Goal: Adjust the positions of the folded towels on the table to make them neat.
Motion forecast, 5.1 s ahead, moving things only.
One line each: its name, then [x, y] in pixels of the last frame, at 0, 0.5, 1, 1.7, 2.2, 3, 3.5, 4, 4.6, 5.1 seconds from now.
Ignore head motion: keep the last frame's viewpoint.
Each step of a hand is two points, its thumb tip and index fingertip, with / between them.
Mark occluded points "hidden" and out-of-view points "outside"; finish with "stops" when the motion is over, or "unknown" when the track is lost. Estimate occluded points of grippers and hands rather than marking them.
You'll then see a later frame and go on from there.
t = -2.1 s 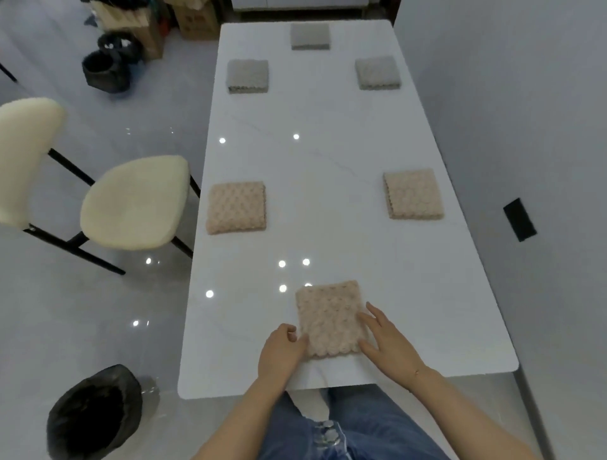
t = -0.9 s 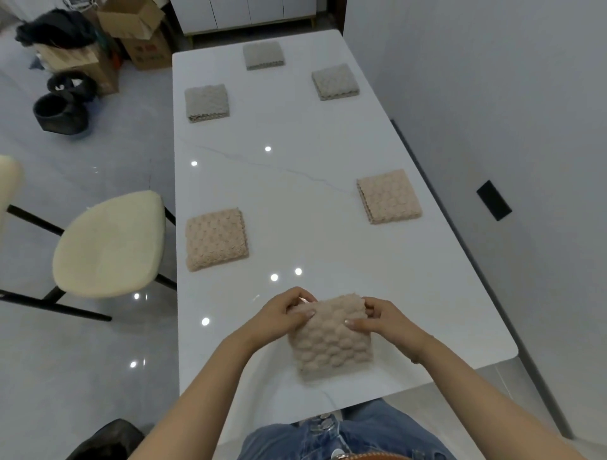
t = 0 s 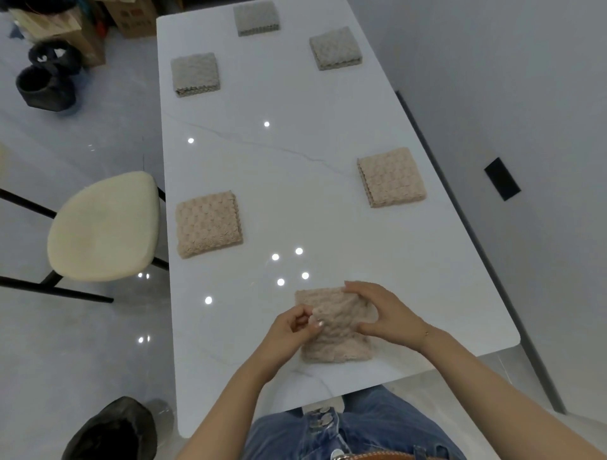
left hand: [324, 323]/[325, 323] [308, 300]/[309, 305] [329, 289]/[325, 272] [349, 298]/[348, 295] [348, 299]/[343, 299] [335, 295]/[328, 299] [317, 295]/[318, 293] [316, 291]/[317, 296] [316, 295]/[312, 289] [327, 327]/[320, 300]
right hand: [351, 325]/[341, 291] [356, 300]/[357, 294] [368, 308]/[367, 305] [364, 297]/[361, 291] [363, 302]/[361, 290] [356, 296]/[358, 297] [349, 289]/[350, 291] [364, 327]/[367, 321] [366, 337]/[375, 338] [345, 324]/[345, 295]

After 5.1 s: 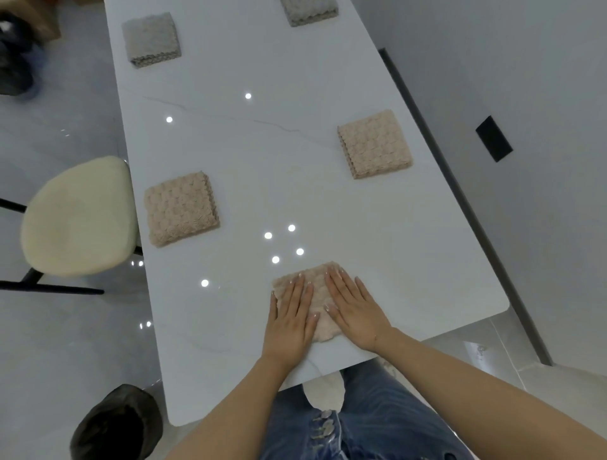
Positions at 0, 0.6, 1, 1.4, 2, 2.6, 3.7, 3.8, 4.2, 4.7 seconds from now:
left hand: [312, 308]/[304, 280] [295, 336]/[286, 332] [290, 341]/[288, 345] [299, 343]/[292, 351] [278, 301]/[277, 301] [276, 296]/[278, 302] [237, 355]/[233, 313] [232, 345]/[228, 304] [145, 336]/[155, 295] [99, 298]/[116, 259]
right hand: [330, 303]/[330, 274] [343, 311]/[347, 302] [352, 319]/[353, 311] [352, 327]/[357, 322] [325, 326]/[315, 279] [324, 327]/[315, 280] [291, 354]/[311, 310] [280, 353]/[304, 311] [187, 358]/[223, 323] [141, 319]/[182, 294]

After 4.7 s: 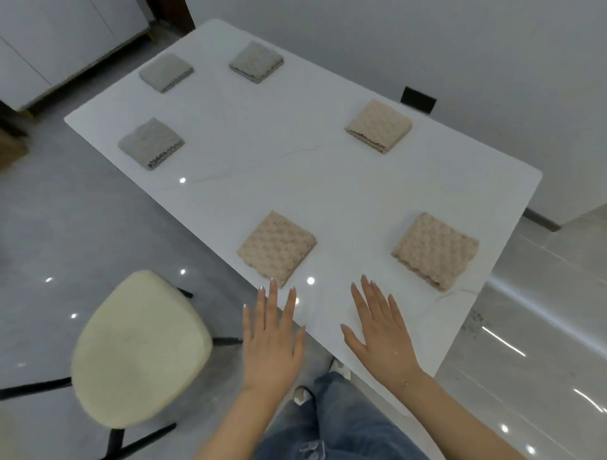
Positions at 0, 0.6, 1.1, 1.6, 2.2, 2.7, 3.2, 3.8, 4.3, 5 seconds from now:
folded beige towel: [276, 248] [276, 248] [276, 248] [274, 249] [269, 212] [277, 239] stops
left hand: [298, 330]/[287, 293] [251, 262]/[255, 229] [255, 223]/[260, 199] [254, 192]/[262, 186] [252, 193]/[263, 199] [267, 215]/[264, 214] [263, 211]/[262, 207] [250, 225]/[248, 221] [249, 231]/[245, 232] [248, 233]/[245, 236]
right hand: [347, 319]/[357, 285] [287, 265]/[311, 247] [283, 235]/[302, 217] [275, 230]/[283, 229] [270, 198]/[285, 201] [290, 239]/[300, 246] [295, 238]/[301, 242] [289, 249]/[294, 253] [281, 260]/[285, 263] [287, 259]/[289, 261]

